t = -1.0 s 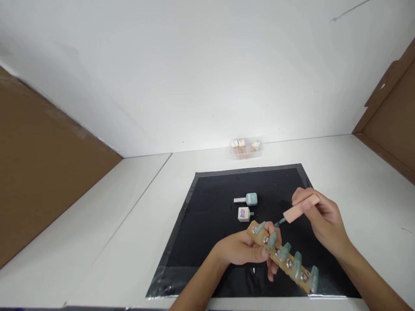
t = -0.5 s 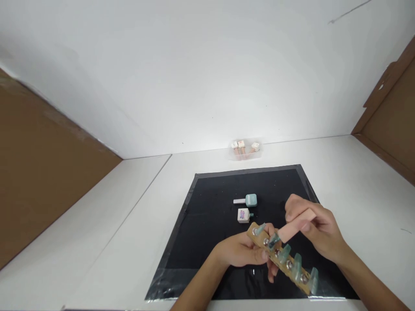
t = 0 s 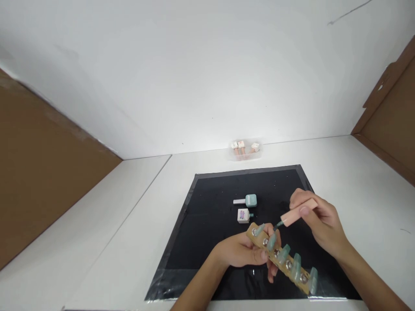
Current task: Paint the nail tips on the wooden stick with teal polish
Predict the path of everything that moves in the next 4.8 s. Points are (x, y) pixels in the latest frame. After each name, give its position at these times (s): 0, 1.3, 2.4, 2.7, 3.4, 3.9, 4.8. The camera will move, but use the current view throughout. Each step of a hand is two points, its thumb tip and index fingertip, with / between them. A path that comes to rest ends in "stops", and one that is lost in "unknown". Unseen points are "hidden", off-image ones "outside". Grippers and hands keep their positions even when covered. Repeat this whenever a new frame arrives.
nail polish brush with pink cap: (296, 213) (297, 223) (299, 220) (298, 222) (295, 226) (297, 227) (301, 222)
right hand: (301, 209)/(292, 215) (303, 214)/(291, 221) (305, 215)/(292, 222) (306, 217)/(292, 223) (305, 221)/(292, 226) (306, 222)/(292, 227) (301, 213)/(295, 224)

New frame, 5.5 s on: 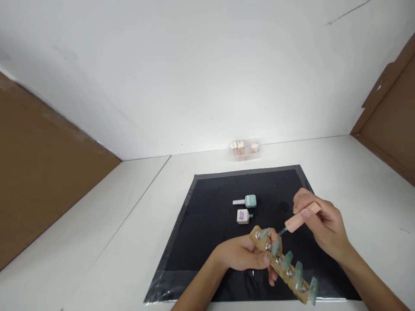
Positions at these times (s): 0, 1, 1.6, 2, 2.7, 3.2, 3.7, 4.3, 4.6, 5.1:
wooden stick with teal nail tips: (283, 264) (283, 262) (274, 230) stops
nail polish brush with pink cap: (300, 219) (296, 223) (303, 211) (304, 230) (297, 230) (297, 227) (298, 224) (298, 228) (297, 227) (297, 222)
left hand: (266, 261)/(271, 254) (267, 259)/(272, 252) (273, 242)/(268, 236) (275, 237)/(268, 233) (276, 237)/(268, 234) (277, 240)/(269, 235) (278, 243)/(269, 238) (280, 236)/(271, 232) (279, 234)/(273, 231) (277, 237)/(273, 235)
right hand: (300, 209)/(296, 222) (299, 215)/(292, 223) (312, 214)/(300, 213) (306, 229)/(305, 240) (291, 225)/(292, 237) (293, 223)/(291, 233) (292, 221)/(290, 231) (290, 222)/(293, 237) (289, 219)/(291, 235) (291, 214)/(289, 226)

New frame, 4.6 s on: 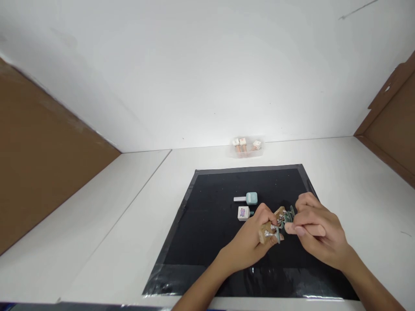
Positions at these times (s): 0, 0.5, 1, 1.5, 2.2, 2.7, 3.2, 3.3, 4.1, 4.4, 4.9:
wooden stick with teal nail tips: (275, 225) (275, 227) (276, 240) (278, 255) (279, 257) (282, 259) (284, 256) (280, 245) (263, 244) (265, 247) (279, 235)
nail polish brush with pink cap: (302, 229) (302, 224) (303, 213) (294, 222) (296, 214) (298, 217) (305, 207) (305, 206) (306, 208) (306, 207) (311, 205)
left hand: (281, 234)/(275, 231) (279, 237)/(275, 235) (268, 246)/(269, 237) (260, 243)/(272, 244) (262, 246)/(272, 248) (266, 249)/(274, 250) (269, 245)/(276, 244) (270, 235)/(275, 233) (261, 209)/(264, 208) (261, 206)/(263, 221) (264, 218)/(266, 214)
right hand: (294, 220)/(295, 237) (295, 216)/(294, 228) (306, 205)/(296, 211) (298, 221)/(285, 220) (293, 207)/(287, 212) (298, 206)/(290, 217) (298, 193)/(302, 214) (299, 193)/(303, 212) (305, 190)/(306, 214) (302, 191)/(305, 215) (311, 190)/(306, 208)

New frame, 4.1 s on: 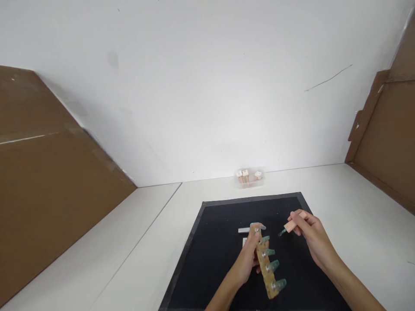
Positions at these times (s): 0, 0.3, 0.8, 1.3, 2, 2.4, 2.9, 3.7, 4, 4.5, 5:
wooden stick with teal nail tips: (265, 261) (267, 263) (276, 250) (272, 265) (271, 262) (271, 262) (271, 262) (273, 265) (275, 263) stops
nail polish brush with pink cap: (292, 225) (293, 224) (296, 222) (296, 224) (288, 231) (289, 231) (290, 230) (291, 228) (289, 231) stops
left hand: (261, 228)/(265, 231) (261, 226)/(265, 243) (263, 234)/(266, 234) (260, 234)/(266, 231) (258, 232)/(263, 231) (257, 232)/(263, 231) (257, 232)/(263, 232) (259, 237)/(263, 236) (264, 242)/(265, 240) (267, 242)/(268, 241) (267, 243)/(268, 239)
right hand: (289, 210)/(294, 230) (287, 211)/(294, 231) (293, 210)/(294, 225) (297, 213)/(297, 229) (288, 224)/(282, 230) (288, 223)/(283, 231) (290, 222)/(284, 230) (292, 224)/(285, 229) (284, 230)/(282, 231) (285, 230)/(284, 233) (284, 232)/(284, 237)

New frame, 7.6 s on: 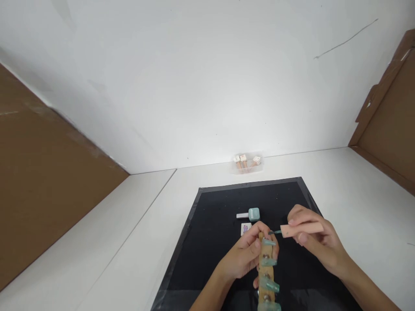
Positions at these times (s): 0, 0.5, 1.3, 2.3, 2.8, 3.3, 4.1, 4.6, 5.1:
wooden stick with teal nail tips: (267, 274) (269, 275) (265, 276) (265, 272) (264, 270) (264, 267) (259, 268) (261, 266) (257, 268)
nail polish brush with pink cap: (298, 230) (296, 237) (303, 232) (299, 239) (300, 236) (296, 238) (305, 233) (297, 236) (303, 232)
left hand: (258, 242)/(265, 242) (262, 242)/(267, 244) (258, 245)/(266, 245) (260, 238)/(268, 240) (257, 235)/(267, 236) (257, 229)/(266, 234) (252, 226)/(262, 232) stops
right hand: (297, 231)/(288, 229) (296, 239)/(286, 240) (305, 235)/(294, 238) (297, 242)/(287, 246) (300, 239)/(286, 238) (294, 240)/(282, 244) (302, 234)/(292, 239) (294, 236)/(284, 242) (301, 233)/(292, 238)

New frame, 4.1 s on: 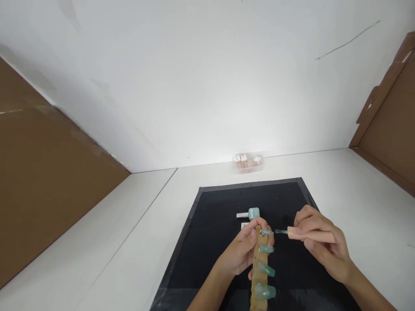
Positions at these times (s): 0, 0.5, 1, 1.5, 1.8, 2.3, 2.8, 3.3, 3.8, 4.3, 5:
wooden stick with teal nail tips: (261, 269) (263, 267) (259, 268) (259, 271) (259, 270) (271, 246) (268, 224) (260, 236) (259, 243) (258, 240) (260, 243)
nail polish brush with pink cap: (307, 235) (299, 238) (305, 234) (304, 233) (300, 233) (299, 207) (291, 209) (286, 217) (298, 207) (306, 224) (301, 239)
left hand: (254, 227)/(264, 233) (256, 227)/(265, 232) (253, 228)/(263, 234) (253, 230)/(263, 235) (253, 229)/(263, 234) (249, 219)/(260, 217) (245, 219)/(249, 214) (274, 246)/(272, 230) (279, 248)/(271, 243) (277, 241)/(271, 241) (277, 248)/(271, 247)
right hand: (304, 236)/(295, 240) (296, 238)/(287, 244) (303, 235)/(294, 239) (298, 230)/(294, 237) (296, 232)/(291, 236) (298, 207)/(287, 208) (287, 208)/(279, 207) (280, 218)/(273, 216) (290, 207)/(284, 201) (303, 224)/(296, 234) (298, 243)/(289, 249)

